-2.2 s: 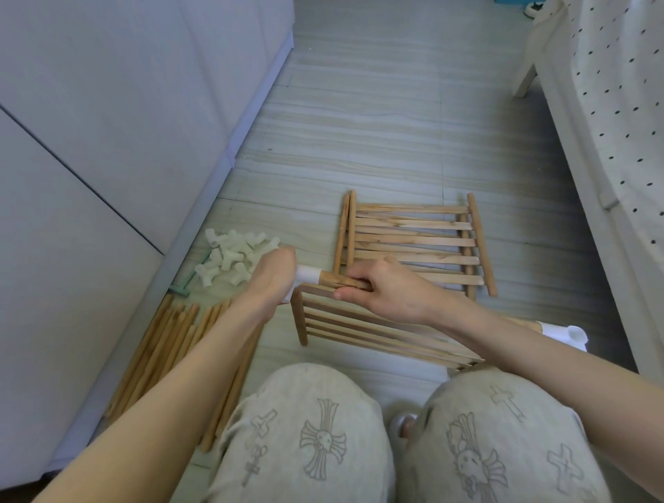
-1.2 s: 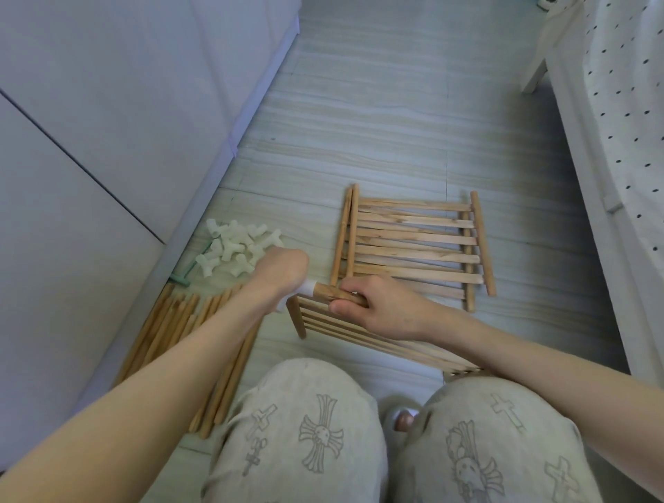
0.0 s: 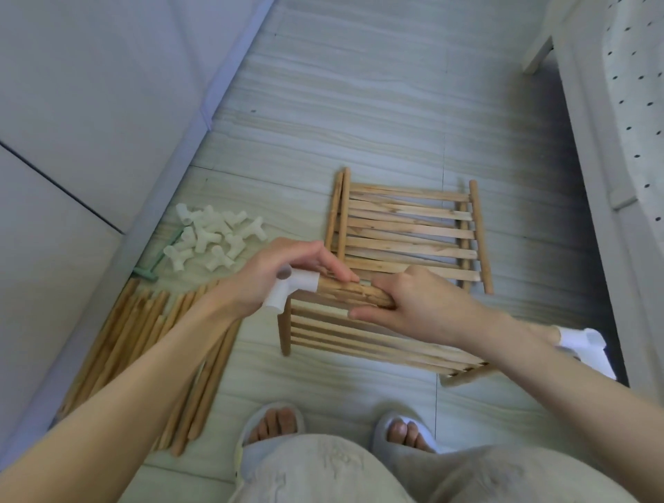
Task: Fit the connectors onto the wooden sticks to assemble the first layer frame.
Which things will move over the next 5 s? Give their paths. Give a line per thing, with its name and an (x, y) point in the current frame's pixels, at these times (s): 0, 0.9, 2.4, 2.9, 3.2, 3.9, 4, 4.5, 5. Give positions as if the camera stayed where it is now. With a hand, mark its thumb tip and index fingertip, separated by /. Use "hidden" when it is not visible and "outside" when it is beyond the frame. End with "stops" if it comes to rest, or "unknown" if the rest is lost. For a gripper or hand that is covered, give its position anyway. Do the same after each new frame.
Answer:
slatted wooden panel: (373, 337) (367, 335) (370, 394) (363, 322) (360, 301) (352, 303) stops
white plastic connector: (290, 285) (296, 269) (461, 321) (445, 257) (439, 243) (427, 245) stops
white plastic connector: (254, 228) (254, 228) (254, 228) (254, 228) (254, 228) (254, 228) (254, 228) (267, 227) (276, 251)
round wooden stick: (438, 311) (433, 295) (483, 409) (449, 331) (435, 314) (423, 301) (423, 301) (423, 301) (418, 305)
left hand: (321, 242)/(348, 277) (291, 214)/(328, 243) (312, 334)/(308, 343) (315, 288)/(315, 288) (312, 286)/(309, 285) (239, 264)/(236, 243) (235, 253)/(231, 227) (271, 236)/(269, 224) (275, 245)/(278, 239)
right hand: (345, 308)/(366, 306) (359, 288)/(385, 279) (453, 351)/(453, 367) (439, 297)/(435, 304) (437, 287)/(432, 293) (337, 315)/(338, 279) (342, 320)/(341, 281) (342, 290)/(345, 276) (329, 236)/(333, 233)

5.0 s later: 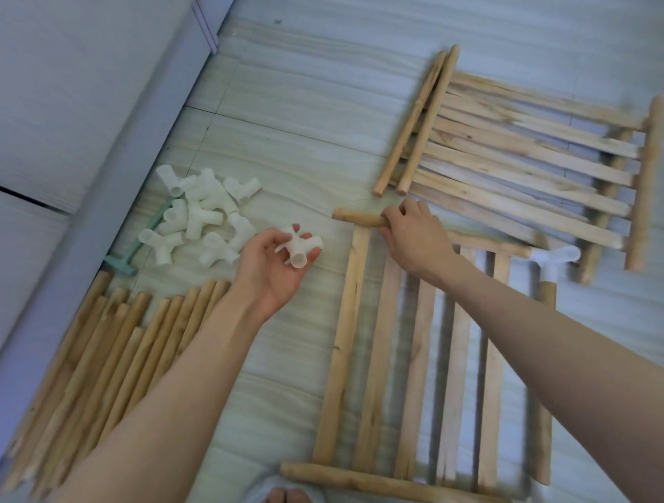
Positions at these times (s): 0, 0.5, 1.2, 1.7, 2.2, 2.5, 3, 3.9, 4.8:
slatted wooden panel: (417, 353) (461, 297) (540, 289) (661, 318) hidden hidden hidden (472, 312) (424, 341)
white plastic connector: (553, 259) outside outside outside outside outside outside outside (605, 260)
white plastic connector: (299, 247) (286, 164) (293, 94) (313, 85) (311, 78) (294, 169) (275, 228) (296, 169) (351, 157)
round wooden stick: (220, 380) (220, 380) (220, 380) (220, 380) (220, 380) (220, 380) (220, 380) (220, 380) (235, 317)
round wooden stick: (544, 379) (633, 328) outside outside hidden hidden outside outside (552, 391)
left hand: (297, 238)/(301, 229) (281, 188)/(281, 125) (315, 103)/(329, 9) (401, 86)/(416, 49) outside outside/(422, 41) (352, 63)/(405, 118) (248, 166)/(274, 171) (316, 201)/(319, 202)
right hand: (381, 224)/(387, 218) (410, 157)/(402, 137) (444, 121)/(435, 91) (474, 120)/(468, 75) (481, 102)/(490, 86) (463, 153)/(488, 150) (423, 204)/(456, 198) (361, 160)/(390, 156) (399, 174)/(411, 185)

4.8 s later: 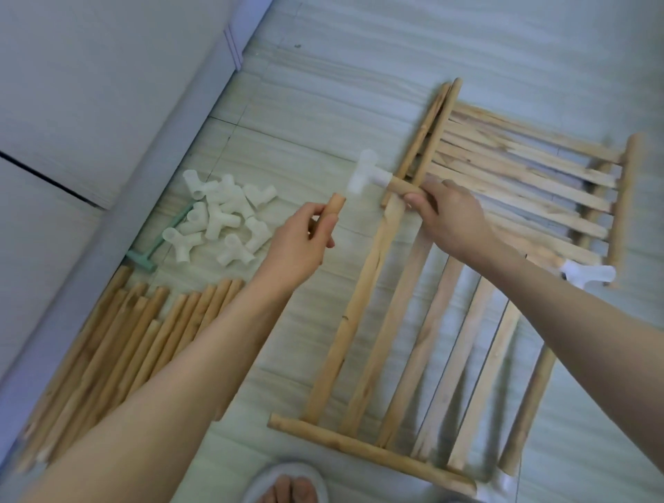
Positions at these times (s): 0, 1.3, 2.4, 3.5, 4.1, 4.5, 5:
slatted wooden panel: (427, 337) (582, 412) outside (580, 491) (504, 459) (462, 407) (472, 369)
white plastic connector: (584, 274) outside outside outside outside outside outside
white plastic connector: (365, 172) outside outside outside outside outside hidden
round wooden stick: (537, 384) outside outside outside outside (430, 487) (417, 452)

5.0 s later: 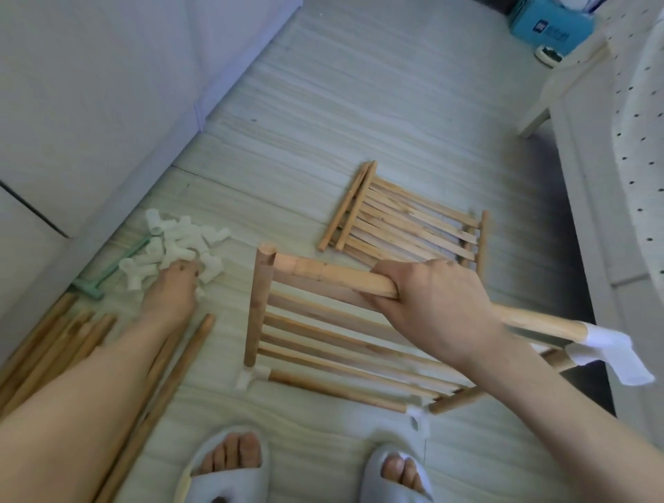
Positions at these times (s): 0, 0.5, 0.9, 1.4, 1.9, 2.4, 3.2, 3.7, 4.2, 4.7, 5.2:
slatted wooden panel: (368, 337) (380, 378) (410, 459) (422, 483) (436, 489) (446, 493) (451, 479) (426, 499) (475, 491) (409, 426) (396, 418)
white plastic connector: (419, 417) (447, 473) outside hidden hidden hidden hidden hidden hidden hidden hidden
white plastic connector: (614, 352) (647, 394) outside outside outside outside outside outside outside outside outside
white plastic connector: (193, 282) (207, 257) (187, 331) (248, 376) (278, 369) (271, 373) (375, 359) (634, 337) outside (593, 419) (580, 407)
round wooden stick: (431, 297) (440, 319) (468, 393) (487, 422) (493, 421) (506, 428) (588, 434) (651, 472) outside (556, 486) (545, 480)
round wooden stick: (337, 391) (351, 437) outside outside outside outside outside outside hidden hidden hidden
left hand: (188, 284)/(191, 270) (194, 266)/(191, 249) (176, 352)/(190, 296) (264, 389)/(250, 340) (308, 387)/(291, 362) (275, 371)/(300, 343) (380, 375)/(386, 271) (617, 354)/(655, 294) outside (605, 433)/(565, 368) (591, 415)/(552, 369)
right hand: (356, 282)/(369, 283) (353, 305)/(370, 291) (370, 392)/(376, 350) (388, 420)/(392, 370) (397, 420)/(405, 368) (407, 415)/(416, 368) (475, 394)/(478, 354) (633, 392)/(580, 416) outside/(658, 442) (600, 398)/(572, 416) (598, 387)/(559, 401)

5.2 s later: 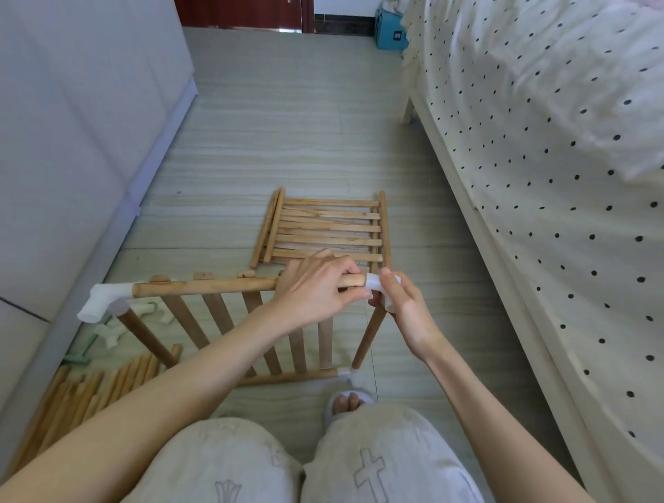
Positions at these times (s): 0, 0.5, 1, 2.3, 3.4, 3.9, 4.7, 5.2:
slatted wooden panel: (259, 332) (255, 331) (252, 336) (246, 326) (253, 296) (266, 334) (286, 328) (291, 314)
white plastic connector: hidden hidden hidden hidden hidden (172, 394) (189, 395) (215, 390)
white plastic connector: (349, 373) (344, 375) (341, 377) (331, 364) (333, 361) (341, 424) (368, 398) (370, 369)
white plastic connector: (381, 286) (376, 285) (380, 286) (373, 303) (344, 232) (344, 254) (348, 263) (343, 248)
round wooden stick: (368, 337) (363, 336) (361, 339) (343, 329) (339, 297) (344, 332) (358, 325) (358, 306)
round wooden stick: hidden hidden hidden hidden hidden (249, 400) (274, 389) (289, 372)
left hand: (374, 285)/(359, 271) (359, 284)/(353, 273) (373, 284)/(340, 294) (326, 298)/(309, 283) (253, 272)/(260, 246) (203, 334)/(184, 326) (204, 330)/(209, 323) (220, 336)/(225, 331)
right hand: (378, 268)/(366, 287) (368, 269)/(365, 290) (366, 273)/(363, 296) (345, 236)/(327, 268) (334, 267)/(331, 271) (335, 285)/(332, 289) (348, 291)/(348, 289) (333, 297)/(349, 283)

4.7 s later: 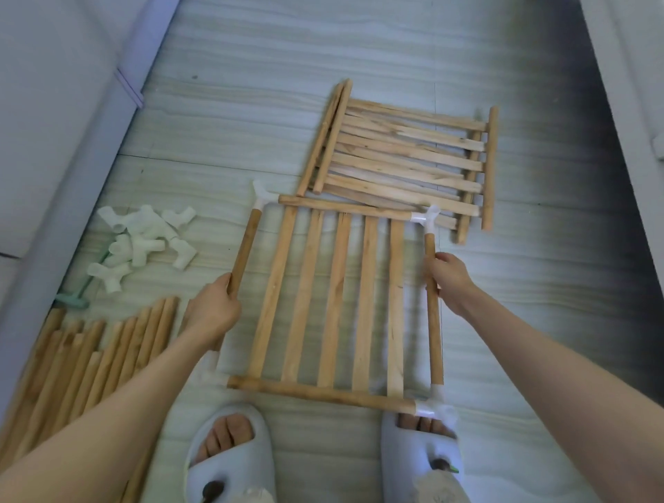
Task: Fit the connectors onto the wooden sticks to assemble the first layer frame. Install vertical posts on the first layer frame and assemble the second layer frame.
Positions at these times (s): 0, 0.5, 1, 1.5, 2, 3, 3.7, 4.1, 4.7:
slatted wooden panel: (335, 299) (342, 280) (342, 282) (343, 274) stops
white plastic connector: (210, 373) (242, 367) stops
white plastic connector: (436, 409) (440, 368) (442, 371) (441, 365) stops
white plastic connector: (427, 218) (422, 194) stops
round wooden stick: (433, 309) (433, 281) (432, 283) (432, 273) stops
round wooden stick: (322, 395) (341, 370) (340, 373) (332, 371) stops
bunch of wooden sticks: (36, 384) (36, 384) (36, 384) (36, 384) (36, 384) (23, 392) (32, 394) (37, 391) (43, 338)
left hand: (229, 289)/(235, 278) (249, 300)/(256, 291) (250, 306)/(251, 283) (234, 331)/(240, 320) (186, 338)/(178, 317) (66, 358)/(41, 334) (79, 347)/(41, 339) (98, 361)/(51, 332) (112, 305)/(96, 285)
right hand: (426, 261)/(424, 257) (402, 265)/(423, 245) (403, 272)/(426, 243) (340, 331)/(344, 295) (317, 337)/(308, 290) (319, 330)/(308, 294) stops

